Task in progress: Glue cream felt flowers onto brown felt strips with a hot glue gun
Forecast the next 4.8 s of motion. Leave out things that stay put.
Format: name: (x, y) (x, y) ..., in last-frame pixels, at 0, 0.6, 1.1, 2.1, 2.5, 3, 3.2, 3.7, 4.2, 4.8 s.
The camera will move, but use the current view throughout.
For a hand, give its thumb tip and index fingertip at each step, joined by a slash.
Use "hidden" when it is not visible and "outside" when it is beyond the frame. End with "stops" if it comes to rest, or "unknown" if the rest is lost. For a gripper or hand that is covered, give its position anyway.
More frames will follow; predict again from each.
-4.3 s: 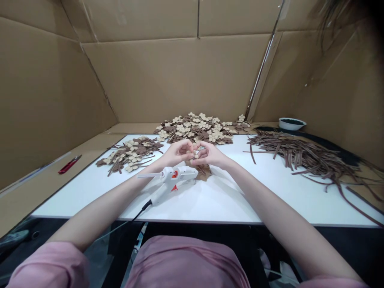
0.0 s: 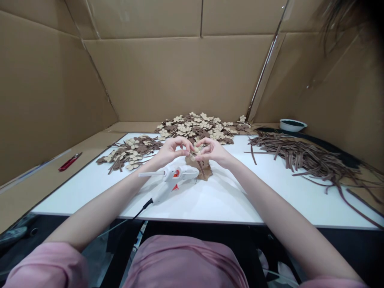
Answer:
left hand: (192, 154)/(188, 153) (191, 150)/(188, 147) (189, 149)/(186, 146) (189, 158)/(186, 156) (187, 153)/(184, 151) (192, 152)/(194, 147) (192, 158)/(193, 146) stops
right hand: (196, 160)/(198, 147) (196, 160)/(197, 148) (196, 160)/(198, 148) (198, 154)/(202, 143) stops

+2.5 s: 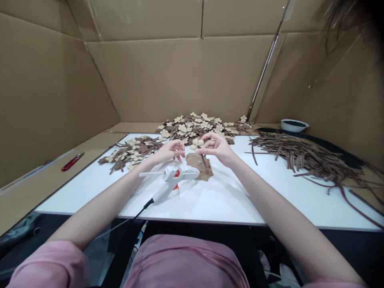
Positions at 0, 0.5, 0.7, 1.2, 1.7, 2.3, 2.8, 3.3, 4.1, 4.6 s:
left hand: (187, 153)/(184, 152) (193, 152)/(194, 147) (192, 158)/(194, 146) (191, 158)/(192, 146) (192, 156)/(192, 144) (192, 155)/(193, 144) (192, 156)/(191, 133) (192, 155)/(194, 138) (192, 154)/(196, 140) (198, 157)/(196, 156)

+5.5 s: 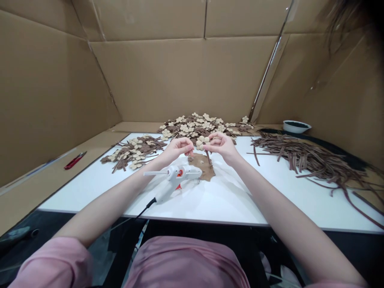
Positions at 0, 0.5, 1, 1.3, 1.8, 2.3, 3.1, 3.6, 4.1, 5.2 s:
left hand: (194, 147)/(192, 150) (194, 151)/(195, 143) (193, 151)/(191, 146) (191, 150)/(191, 144) (193, 152)/(192, 142) (193, 148)/(192, 143) (192, 151)/(193, 137) (191, 141)/(191, 144) (193, 150)/(188, 149) (192, 151)/(194, 137)

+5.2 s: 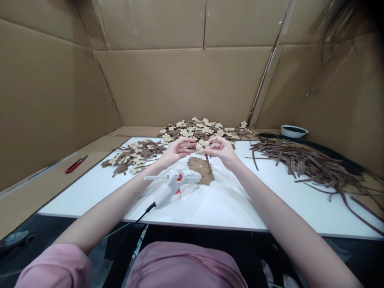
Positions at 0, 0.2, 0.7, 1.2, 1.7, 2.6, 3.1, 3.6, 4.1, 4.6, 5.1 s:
cream felt flower on brown felt strip: (202, 146) (202, 146) (202, 146) (203, 146) (201, 147) (198, 153) (199, 153) (198, 154) (196, 155) (197, 154) (203, 149)
left hand: (191, 156)/(194, 142) (190, 155)/(192, 139) (191, 146)/(192, 141) (182, 137)/(186, 133) (190, 142)/(194, 138) (198, 156)/(197, 144) (198, 158)/(197, 147) (196, 158)/(195, 147) (200, 161)/(196, 150) (193, 155)/(198, 151) (189, 152)/(189, 151)
right hand: (204, 151)/(210, 144) (204, 151)/(210, 144) (204, 151)/(210, 144) (204, 151)/(211, 144) (202, 153)/(208, 145) (198, 163)/(201, 151) (198, 165)/(201, 152) (198, 165)/(202, 152) (198, 166)/(202, 154) (199, 163)/(203, 151) (201, 149)/(204, 149)

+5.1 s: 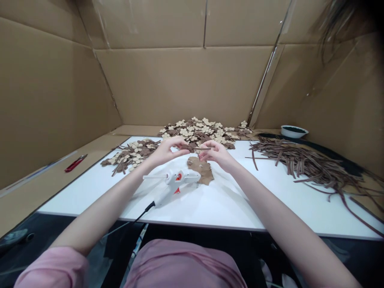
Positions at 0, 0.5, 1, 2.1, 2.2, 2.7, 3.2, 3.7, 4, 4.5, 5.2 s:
brown felt strip: hidden hidden hidden hidden hidden (252, 160) (250, 158) (248, 158) (242, 146) (208, 147) (195, 152)
left hand: (189, 152)/(188, 150) (149, 139)/(143, 141) unknown
right hand: (201, 148)/(204, 148) (205, 144)/(207, 147) (205, 145)/(207, 150) (241, 158)/(245, 157) (241, 158)/(243, 157) (237, 154)/(236, 155) (235, 151)/(234, 154) (235, 151)/(234, 153) (235, 147)/(234, 146) (208, 149)/(212, 143) (195, 157)/(197, 144)

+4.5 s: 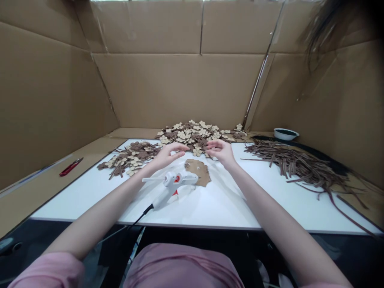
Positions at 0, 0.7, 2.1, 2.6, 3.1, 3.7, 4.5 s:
brown felt strip: (205, 149) (193, 154) (198, 158) (193, 156) stops
left hand: (186, 153)/(189, 150) (192, 148)/(191, 150) (194, 151)/(195, 148) (193, 152)/(191, 145) (190, 151)/(188, 145) (189, 150)/(187, 143) (187, 148)/(186, 143)
right hand: (205, 151)/(209, 145) (193, 159)/(195, 146) (195, 155)/(199, 150) (192, 161)/(197, 154) (194, 154)/(194, 165) (193, 162)/(194, 167) (198, 153)/(197, 155)

